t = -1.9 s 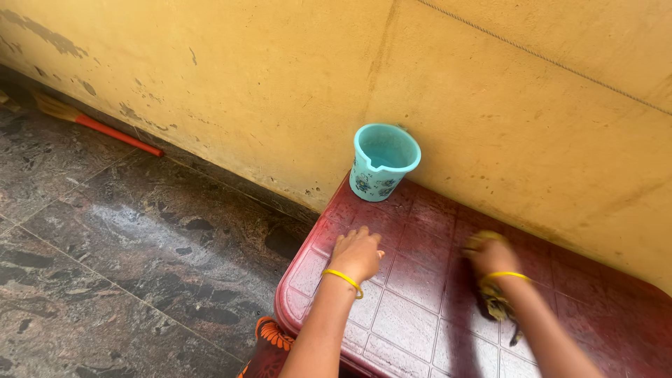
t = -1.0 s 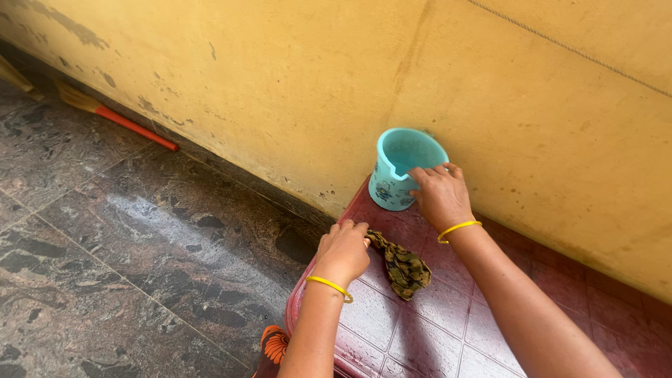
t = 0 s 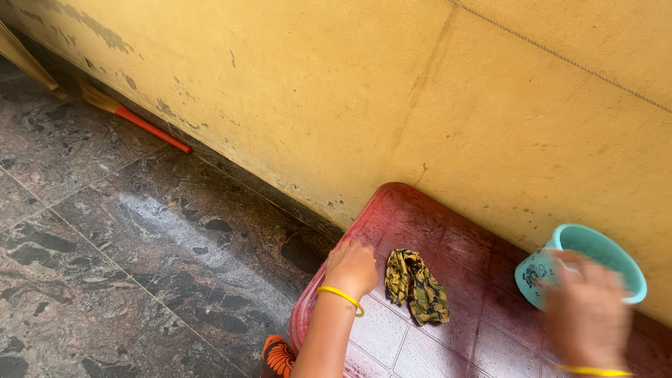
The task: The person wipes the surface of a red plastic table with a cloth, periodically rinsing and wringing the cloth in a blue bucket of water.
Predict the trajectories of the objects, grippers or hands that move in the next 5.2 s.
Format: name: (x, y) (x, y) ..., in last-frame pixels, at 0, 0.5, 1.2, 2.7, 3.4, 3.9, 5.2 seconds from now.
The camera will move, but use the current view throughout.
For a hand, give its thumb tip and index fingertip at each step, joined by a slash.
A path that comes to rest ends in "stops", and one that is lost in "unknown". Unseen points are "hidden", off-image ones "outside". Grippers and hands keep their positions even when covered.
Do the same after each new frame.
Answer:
yellow and black patterned cloth: (417, 287) (431, 213) (362, 294) (446, 203) outside (423, 337) outside
left hand: (371, 263)/(369, 257) (368, 269)/(364, 261) (342, 253)/(340, 234) (355, 259)/(346, 247) (340, 255)/(348, 247) (338, 255)/(345, 241) (367, 264)/(370, 243)
right hand: (540, 280)/(552, 256) (435, 231)/(435, 224) (385, 323)/(383, 325) (432, 211)/(431, 204) outside (452, 305)/(427, 295) outside

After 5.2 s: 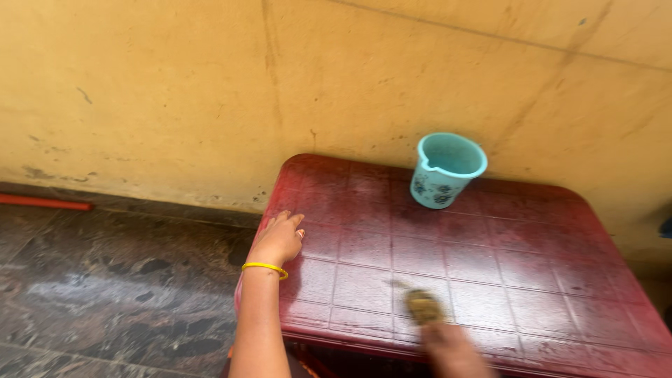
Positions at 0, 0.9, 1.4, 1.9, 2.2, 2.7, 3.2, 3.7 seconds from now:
yellow and black patterned cloth: (423, 307) (474, 291) (491, 213) (599, 265) (482, 258) (528, 268) (634, 367) (482, 306)
left hand: (302, 232)/(300, 215) (367, 259)/(369, 243) (366, 257)/(369, 241) (361, 261)/(366, 240) (361, 263)/(368, 239) (360, 265)/(369, 241) (359, 261)/(366, 240) (361, 258)/(368, 240)
right hand: (425, 346)/(422, 331) (492, 296)/(475, 289) (499, 230)/(496, 217) (609, 272)/(617, 275) (483, 285)/(468, 267) (533, 299)/(528, 278) (624, 364)/(613, 337) (489, 305)/(471, 274)

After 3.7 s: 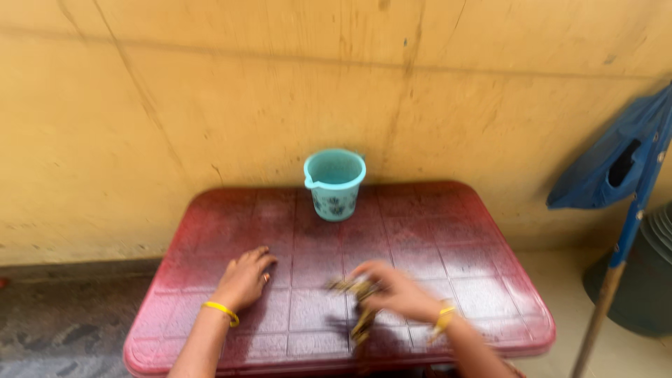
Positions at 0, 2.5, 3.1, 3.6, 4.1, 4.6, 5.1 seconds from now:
yellow and black patterned cloth: (361, 305) (344, 318) (347, 255) (454, 288) (390, 188) (494, 268) (376, 267)
left hand: (267, 276)/(274, 258) (382, 336)/(385, 328) (317, 241)/(316, 237) (467, 320)/(480, 298) (431, 199)/(420, 193) (453, 300)/(466, 290) (331, 203)/(331, 176)
right hand: (367, 303)/(354, 276) (484, 230)/(488, 220) (501, 242)/(507, 230) (491, 241)/(496, 230) (510, 233)/(515, 224) (508, 236)/(509, 229) (380, 281)/(380, 270)

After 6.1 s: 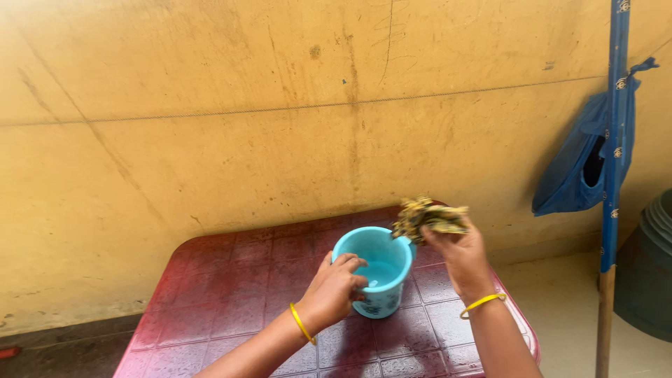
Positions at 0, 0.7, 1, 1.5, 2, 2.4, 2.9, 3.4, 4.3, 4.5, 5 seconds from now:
yellow and black patterned cloth: (427, 219) hidden hidden hidden (366, 249) (381, 233) (388, 266) (383, 242) (385, 241) (368, 239) (377, 244)
left hand: (360, 299)/(362, 290) (372, 290)/(376, 285) (365, 291)/(374, 278) (381, 283)/(381, 279) (353, 220)/(367, 216) (365, 197)/(374, 193) (360, 255)/(372, 217) (374, 266)/(364, 208) (391, 258)/(394, 232) (379, 254)/(383, 230) (377, 265)/(387, 225)
right hand: (424, 233)/(426, 212) (429, 238)/(420, 225) (429, 238)/(421, 225) (425, 242)/(418, 230) (408, 250)/(401, 236) (373, 268)/(378, 232) (392, 262)/(389, 246) (403, 242)/(403, 225) (391, 244)/(390, 232) (389, 251)/(385, 220) (385, 250)/(387, 242)

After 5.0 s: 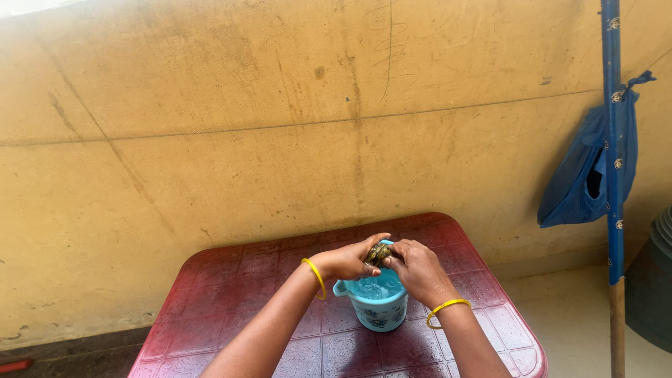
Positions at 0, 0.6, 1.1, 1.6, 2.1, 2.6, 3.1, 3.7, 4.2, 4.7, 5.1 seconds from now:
light blue plastic mug with floral print: (377, 288) (377, 288) (377, 288) (377, 288) (377, 288) (377, 288) (377, 288) (352, 248) (207, 233) (202, 244) (198, 247)
yellow and black patterned cloth: (379, 254) (369, 250) (373, 255) (378, 251) (382, 247) (361, 228) (338, 289) (331, 301) stops
left hand: (380, 275)/(389, 236) (368, 255)/(376, 254) (383, 266)/(384, 260) (370, 259)/(378, 246) (373, 257)/(376, 247) (348, 241)/(348, 231) (345, 254)/(340, 263) (320, 246)/(327, 247) (191, 225)/(195, 227) (184, 247)/(189, 246) (325, 303)/(334, 277)
right hand: (386, 260)/(388, 251) (377, 258)/(373, 223) (374, 248)/(389, 249) (379, 235)/(392, 250) (386, 232)/(389, 246) (390, 230)/(389, 236) (423, 227)/(416, 231) (422, 230)/(419, 229) (413, 244)/(415, 239) (406, 251)/(408, 245) (383, 263)/(385, 258)

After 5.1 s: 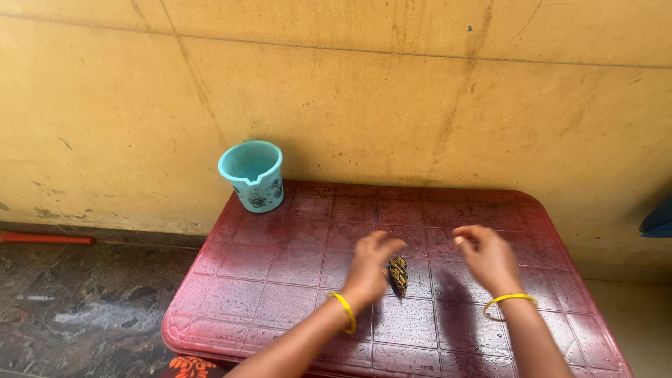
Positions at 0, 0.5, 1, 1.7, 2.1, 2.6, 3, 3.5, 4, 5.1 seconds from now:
yellow and black patterned cloth: (398, 276) (374, 292) (375, 273) (382, 271) (376, 266) (374, 271) (387, 265) (376, 265) (375, 247) (409, 293)
left hand: (377, 266)/(394, 243) (373, 301)/(369, 280) (358, 272)/(354, 264) (366, 296)/(364, 274) (367, 283)/(363, 279) (339, 253)/(337, 249) (348, 277)/(352, 270) (349, 284)/(354, 270) (341, 273)/(343, 235) (311, 292)/(321, 261)
right hand: (456, 241)/(457, 235) (385, 282)/(381, 282) (389, 279)/(394, 275) (410, 254)/(411, 253) (419, 245)/(422, 241) (440, 249)/(442, 246) (440, 254)/(437, 249) (419, 259)/(412, 256) (414, 250)/(411, 238) (385, 335)/(374, 328)

